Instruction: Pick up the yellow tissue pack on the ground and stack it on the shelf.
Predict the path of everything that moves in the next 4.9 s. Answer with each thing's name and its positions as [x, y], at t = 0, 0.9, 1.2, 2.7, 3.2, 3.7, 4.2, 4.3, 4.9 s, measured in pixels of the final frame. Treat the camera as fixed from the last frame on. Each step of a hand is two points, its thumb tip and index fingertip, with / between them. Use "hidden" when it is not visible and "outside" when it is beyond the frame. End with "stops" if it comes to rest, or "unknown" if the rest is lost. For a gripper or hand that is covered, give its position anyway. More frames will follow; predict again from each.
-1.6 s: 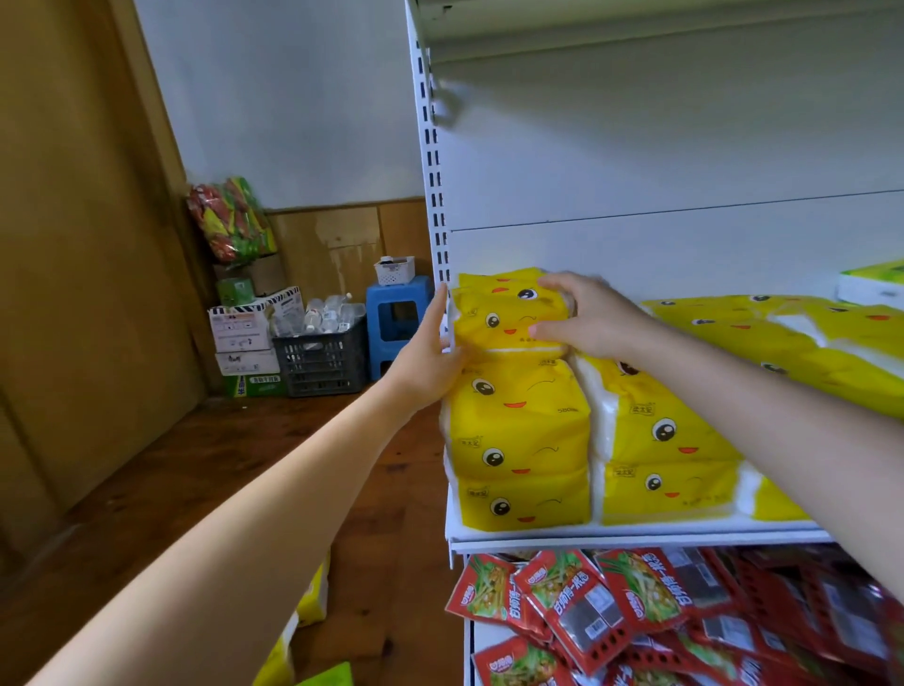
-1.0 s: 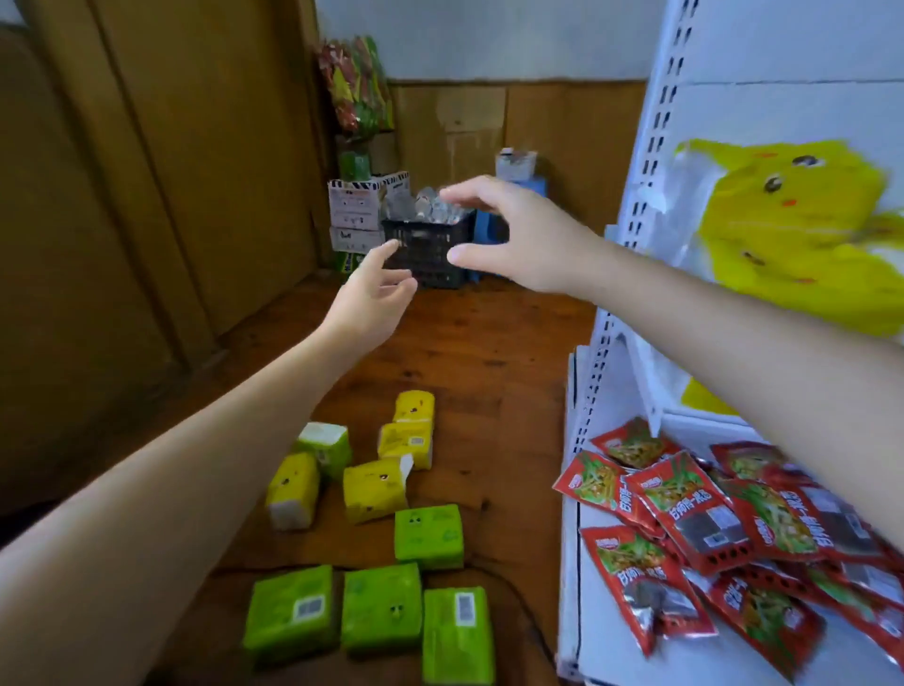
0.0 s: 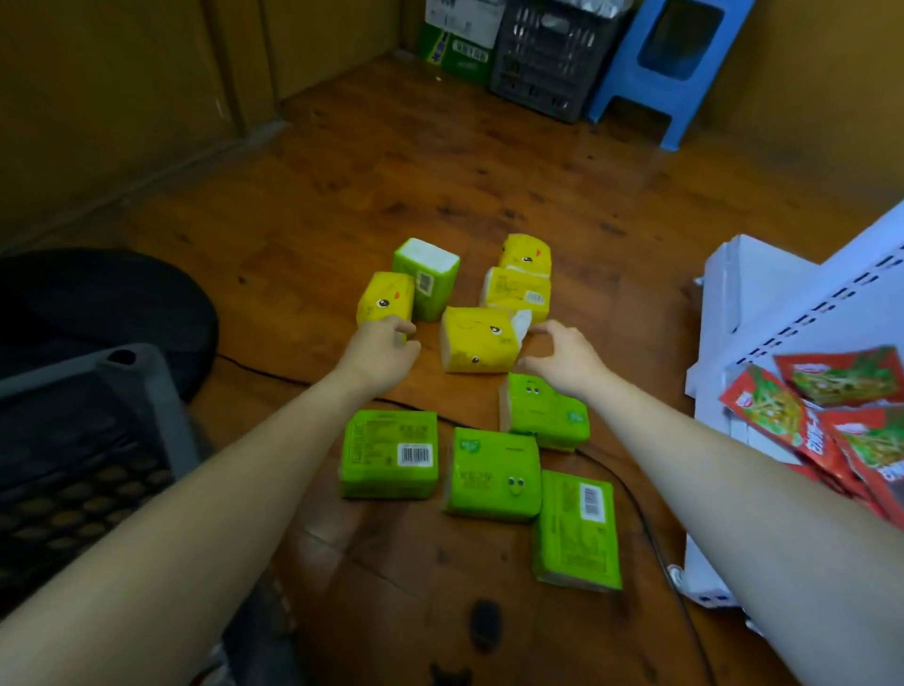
yellow tissue pack: [480, 339] [471, 345] [471, 340] [421, 331] [530, 344] [838, 12] hidden hidden hidden
left hand: [413, 343]/[413, 331] [407, 357]/[395, 348] [402, 359]/[391, 347] [367, 308]/[375, 312] [480, 316]/[471, 281] outside unknown
right hand: [517, 360]/[530, 325] [508, 352]/[503, 342] [513, 329]/[503, 324] [457, 314]/[456, 295] [549, 354]/[561, 308] outside unknown

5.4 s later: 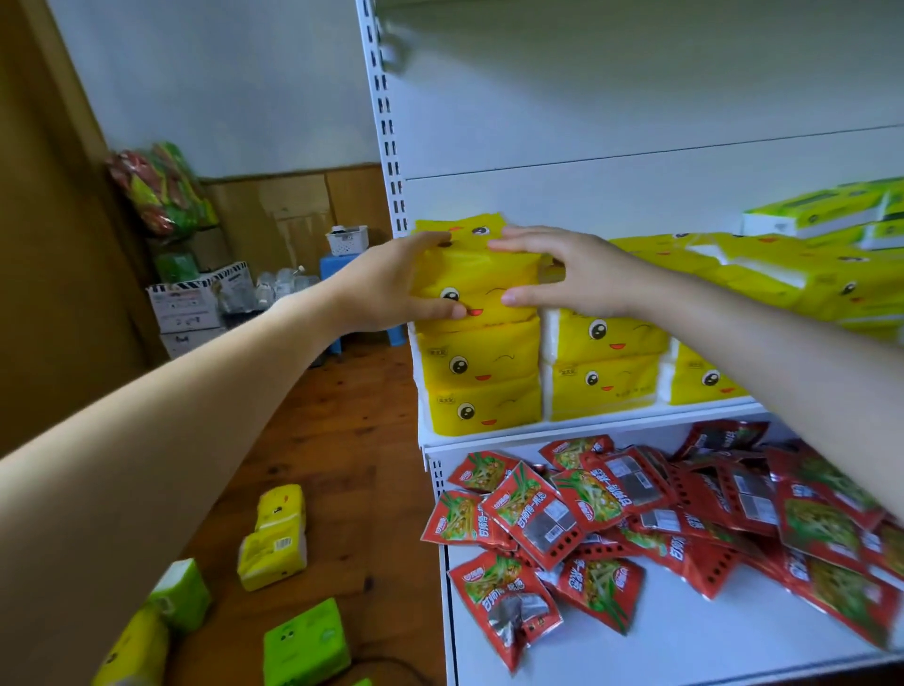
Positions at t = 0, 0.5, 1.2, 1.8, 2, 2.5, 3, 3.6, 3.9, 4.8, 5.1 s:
yellow tissue pack: [134, 651] [134, 651] [134, 651] [134, 651] [134, 651] [135, 654] outside outside [155, 662] [151, 369] [296, 162]
left hand: [466, 304]/[454, 224] [384, 237]/[347, 176] outside/[29, 667] outside outside outside outside outside outside/[87, 650] [68, 376]/[69, 347] [238, 157]/[194, 129]
right hand: [498, 297]/[481, 236] [391, 245]/[387, 172] [174, 642]/[176, 577] outside/[167, 658] outside/[136, 650] outside/[131, 684] outside/[164, 650] [173, 667]/[186, 652] [160, 643]/[170, 629] [164, 382]/[198, 312] [321, 183]/[339, 129]

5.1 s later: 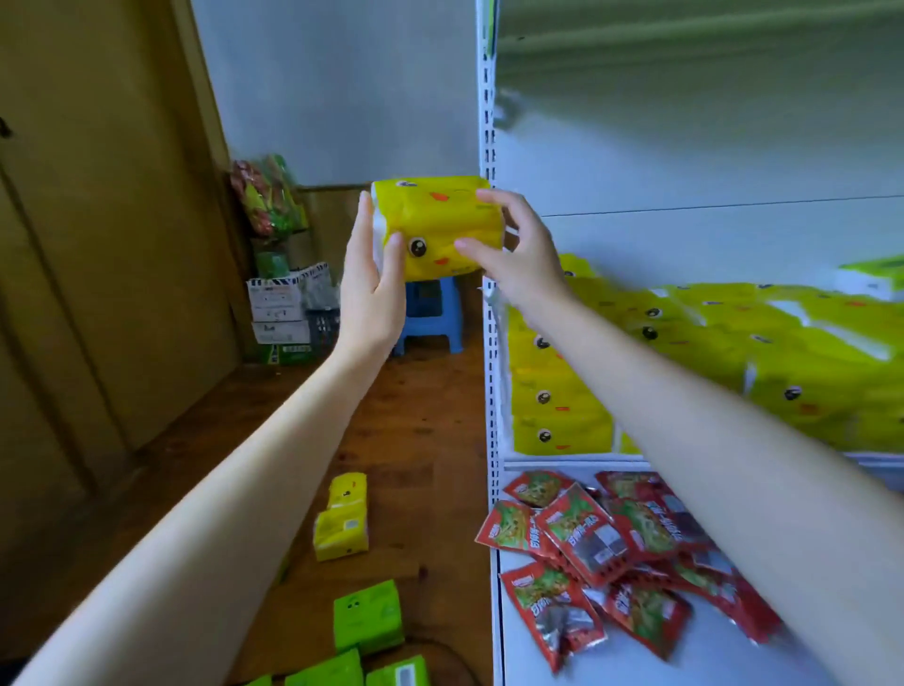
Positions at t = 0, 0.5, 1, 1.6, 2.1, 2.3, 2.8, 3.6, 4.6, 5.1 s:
yellow tissue pack: [436, 226] [658, 250] [621, 279] [628, 272] stops
yellow tissue pack: [340, 532] [340, 532] [340, 532] [340, 532] [340, 532] [340, 532] [340, 532] [344, 530] [308, 581] [284, 623]
left hand: [402, 227]/[364, 198] [593, 299]/[563, 283] [592, 305]/[568, 285] [571, 274]/[550, 257] [339, 356]/[340, 334] [226, 454]/[228, 420] [250, 577]/[253, 548] [246, 622]/[245, 586] [253, 629]/[254, 599] [243, 634]/[244, 610]
right hand: [454, 244]/[470, 200] [665, 257]/[686, 229] [634, 281]/[652, 262] [634, 250]/[656, 207] [371, 296]/[362, 260] [264, 415]/[263, 379] [332, 566]/[339, 528] [356, 551]/[357, 535] [327, 595]/[321, 597] [285, 628]/[312, 587]

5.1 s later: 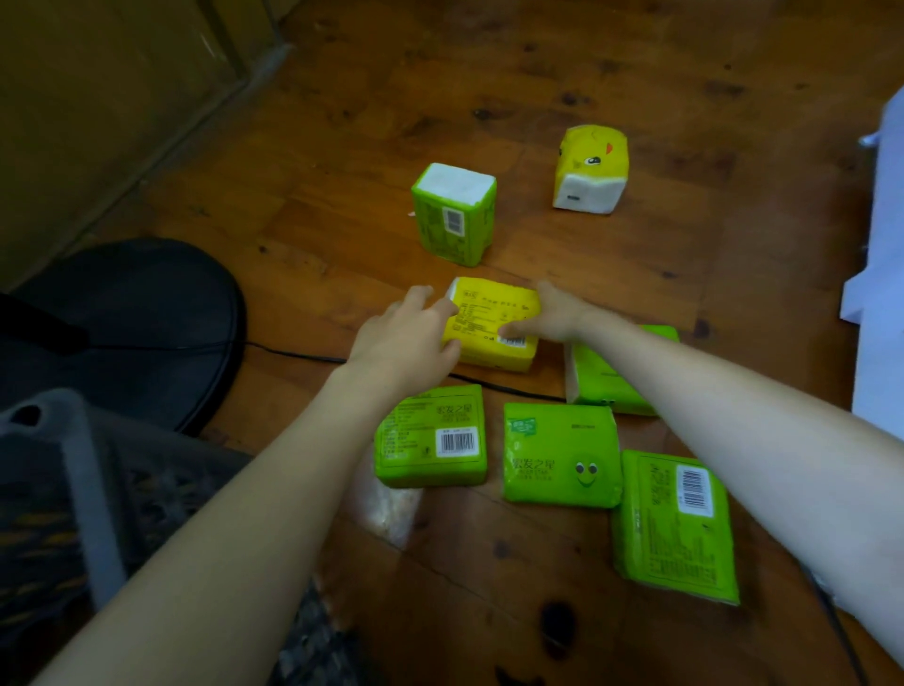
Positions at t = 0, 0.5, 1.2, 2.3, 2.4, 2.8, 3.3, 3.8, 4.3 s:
yellow tissue pack: [492, 324] [476, 338] [521, 278] hidden hidden hidden hidden hidden hidden
left hand: [457, 336]/[453, 297] [433, 346]/[407, 294] [473, 269]/[480, 281] unknown
right hand: [496, 333]/[528, 288] [501, 353]/[522, 324] [552, 291]/[567, 244] unknown

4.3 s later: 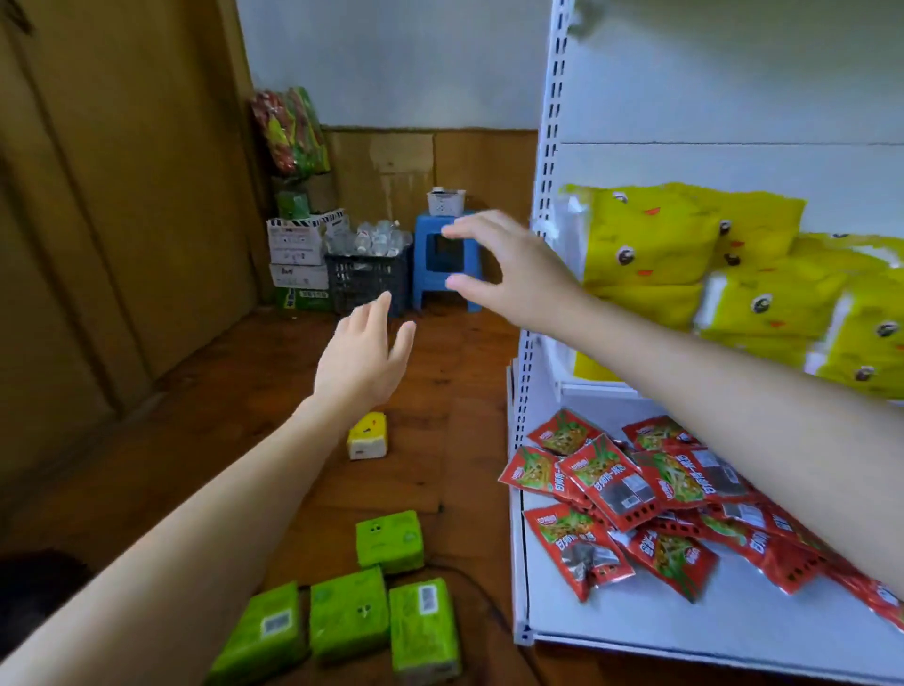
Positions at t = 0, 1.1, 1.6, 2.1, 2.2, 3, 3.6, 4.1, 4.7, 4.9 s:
yellow tissue pack: [367, 434] [367, 434] [367, 434] [360, 445] [348, 466] [309, 473] [337, 329] [428, 170] [808, 227] [768, 242]
left hand: [411, 316]/[385, 283] [276, 490]/[266, 478] [323, 519]/[312, 502] [330, 514]/[312, 506] [325, 512]/[306, 504] [293, 476]/[278, 469] [286, 345]/[305, 341] [341, 157]/[391, 158] [685, 246]/[653, 208] [673, 253]/[649, 209]
right hand: [450, 276]/[442, 231] [353, 476]/[360, 449] [365, 471]/[364, 450] [362, 466]/[361, 453] [344, 486]/[344, 483] [322, 467]/[331, 463] [309, 353]/[337, 284] [438, 194]/[456, 124] [833, 242]/[863, 183] [796, 251]/[816, 199]

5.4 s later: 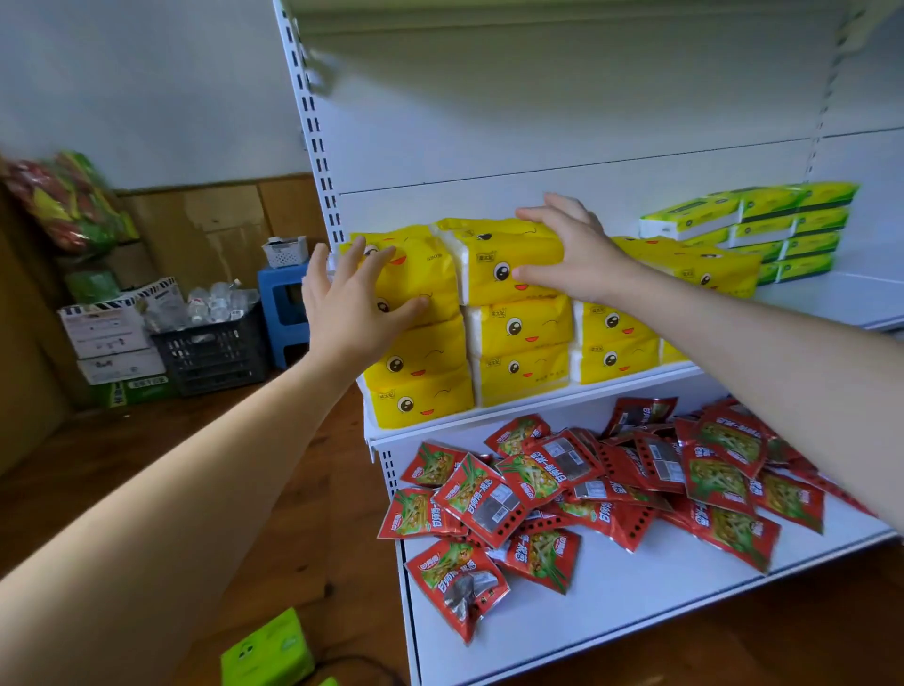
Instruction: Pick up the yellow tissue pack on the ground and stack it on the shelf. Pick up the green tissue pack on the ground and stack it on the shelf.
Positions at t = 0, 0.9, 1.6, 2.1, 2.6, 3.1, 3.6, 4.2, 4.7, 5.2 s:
yellow tissue pack: [506, 260] hidden hidden hidden hidden hidden hidden [489, 210] stops
green tissue pack: outside outside outside outside outside outside outside [103, 620] outside hidden
left hand: [423, 289]/[389, 237] outside/[213, 683] outside outside outside outside outside [11, 622]/[14, 616] unknown
right hand: [514, 266]/[516, 207] [344, 666]/[333, 613] outside/[362, 666] outside outside/[336, 685] outside/[356, 665] outside [96, 640]/[142, 552] unknown

